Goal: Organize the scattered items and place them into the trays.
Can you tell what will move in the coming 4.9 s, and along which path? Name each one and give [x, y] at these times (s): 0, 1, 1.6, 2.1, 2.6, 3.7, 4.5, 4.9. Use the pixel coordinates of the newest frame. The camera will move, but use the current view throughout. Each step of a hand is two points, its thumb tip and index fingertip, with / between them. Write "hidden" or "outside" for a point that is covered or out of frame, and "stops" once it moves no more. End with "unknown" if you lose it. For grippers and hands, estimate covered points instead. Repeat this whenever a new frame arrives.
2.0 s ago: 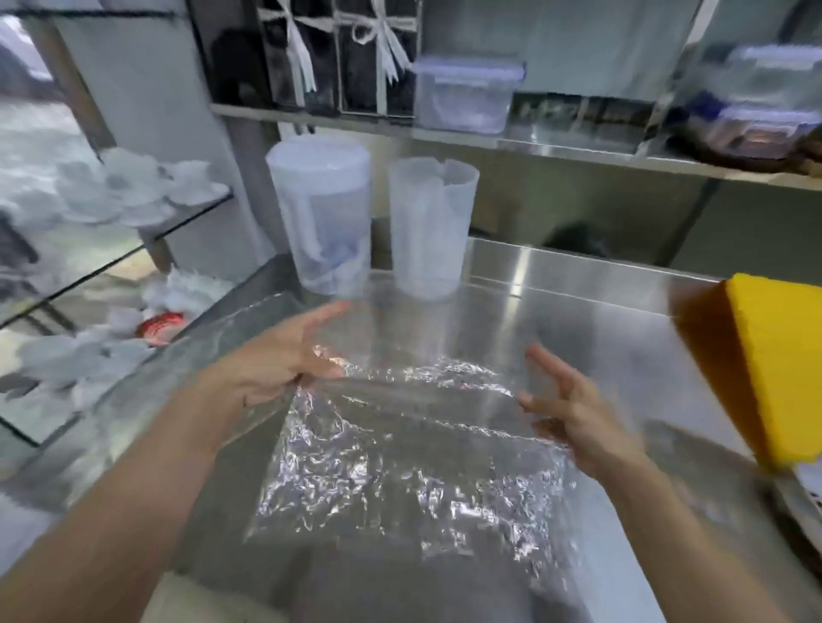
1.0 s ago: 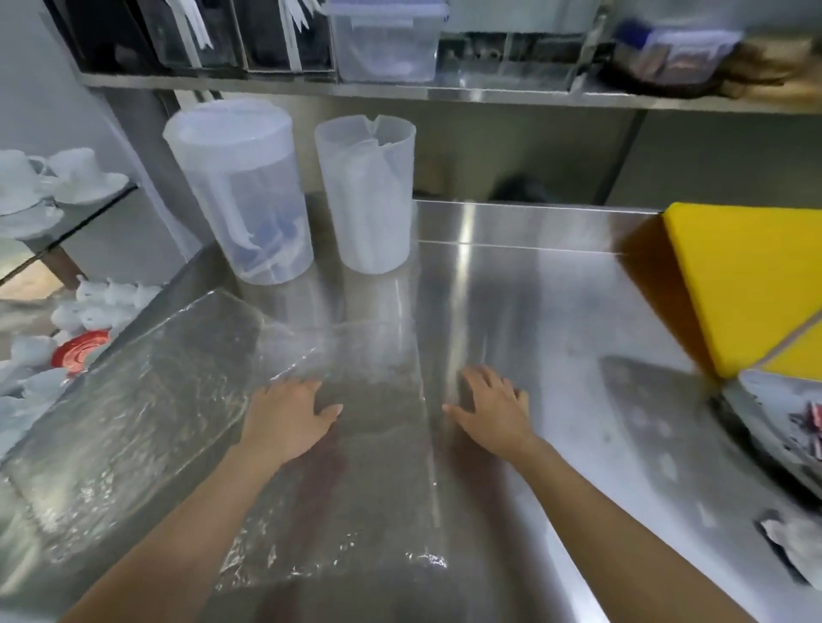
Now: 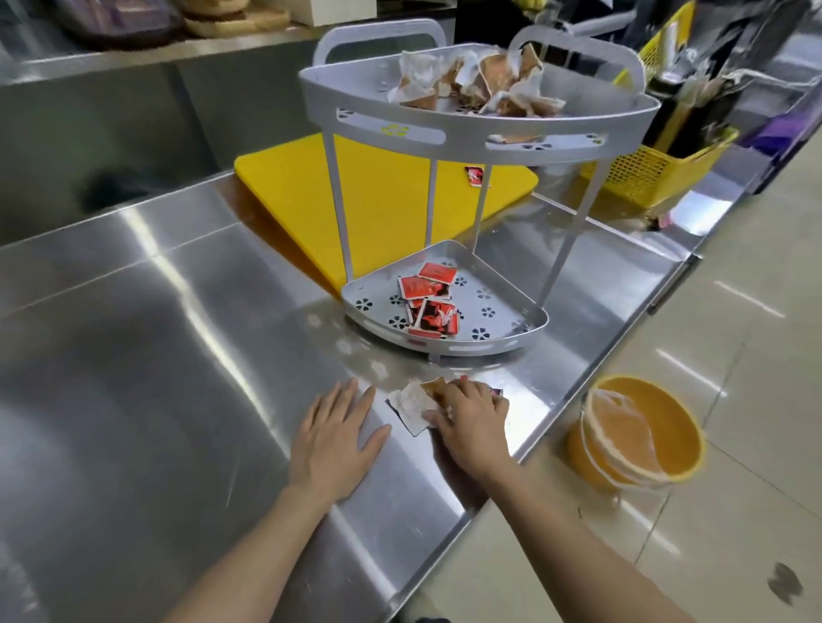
white and brown tea bags: [421, 402] [426, 168] [503, 84] [503, 84] [503, 84] [503, 84] [503, 84] hidden
small red packets: hidden [474, 410] [474, 410] [466, 407] [456, 433] [429, 461] [435, 316] [435, 316]
left hand: [388, 425]/[371, 379] [416, 418]/[397, 399] [414, 407]/[397, 376] [413, 405]/[398, 364] [417, 405]/[398, 363] [414, 404]/[399, 364] [381, 424]/[377, 385] [188, 462]/[182, 438]
right hand: [428, 403]/[432, 380] [439, 164]/[447, 179] [462, 63]/[473, 47] [464, 411]/[479, 383] [452, 428]/[468, 356] [426, 469]/[438, 431] [395, 367]/[393, 366] [238, 443]/[234, 450]

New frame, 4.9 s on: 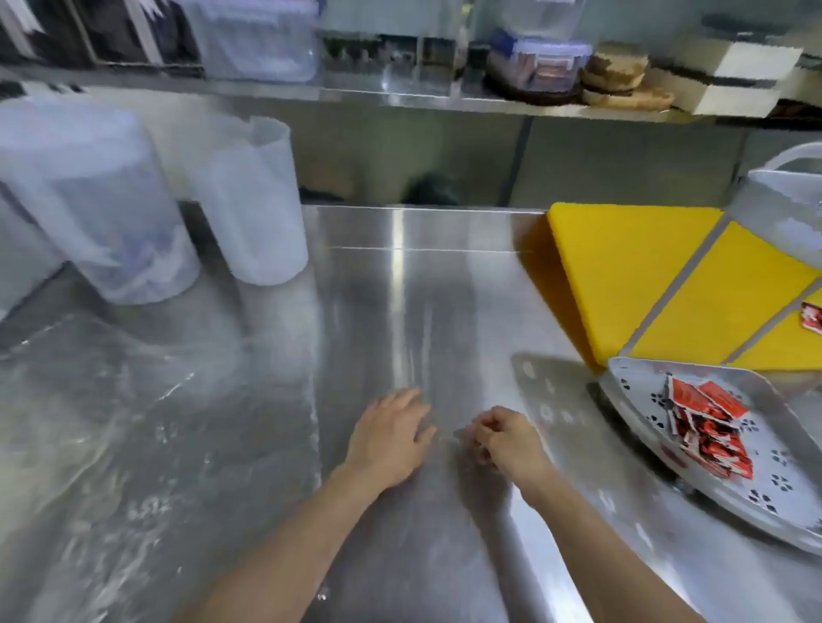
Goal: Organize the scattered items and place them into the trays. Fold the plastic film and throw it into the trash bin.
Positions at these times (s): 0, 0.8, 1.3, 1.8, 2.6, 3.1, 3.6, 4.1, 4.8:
clear plastic bag: [199, 475] [198, 485] [263, 446] [252, 447] [210, 453] [251, 487] [267, 483] [266, 497] [291, 461]
clear plastic bag: [64, 424] outside [82, 478] [131, 490] [165, 470] hidden hidden hidden hidden
left hand: [435, 423]/[431, 400] [108, 478]/[74, 475] [98, 461]/[68, 452] [82, 444]/[50, 457] [115, 499]/[130, 484] [161, 470]/[164, 461] [180, 460]/[173, 461] [182, 434]/[184, 422] [267, 355]/[259, 320]
right hand: [470, 432]/[472, 438] [230, 482]/[251, 430] [280, 482]/[319, 422] [265, 480]/[285, 428] [310, 420]/[324, 416] [328, 436]/[322, 430] [353, 427]/[348, 435] [377, 428]/[359, 423] [368, 402]/[349, 364]

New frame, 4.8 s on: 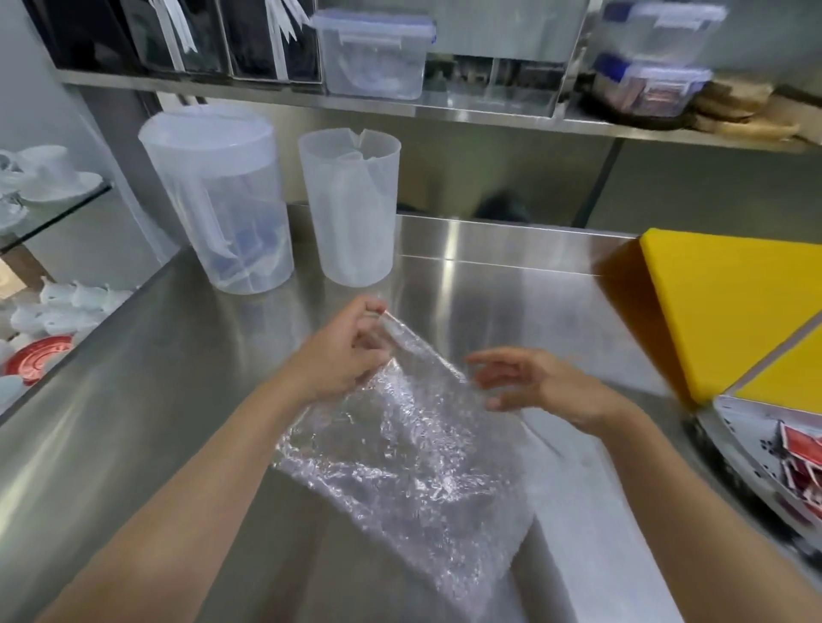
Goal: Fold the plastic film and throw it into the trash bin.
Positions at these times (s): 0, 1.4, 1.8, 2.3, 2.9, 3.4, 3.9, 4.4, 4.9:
clear plastic bag: [414, 456] [469, 403] [498, 464] [546, 504] [539, 433] [543, 439] [551, 490] [591, 505] outside
left hand: [388, 353]/[390, 318] [422, 384]/[422, 375] [412, 405]/[433, 408] [526, 465]/[534, 414] [523, 402]/[521, 378] [528, 438]/[518, 399] [497, 437]/[512, 436] [558, 519]/[551, 483] outside
right hand: [483, 409]/[465, 370] [534, 413]/[531, 403] [589, 421]/[579, 425] [578, 428]/[545, 367] [573, 438]/[560, 419] [569, 452]/[557, 426] [600, 484]/[591, 482] [655, 517]/[621, 499] outside

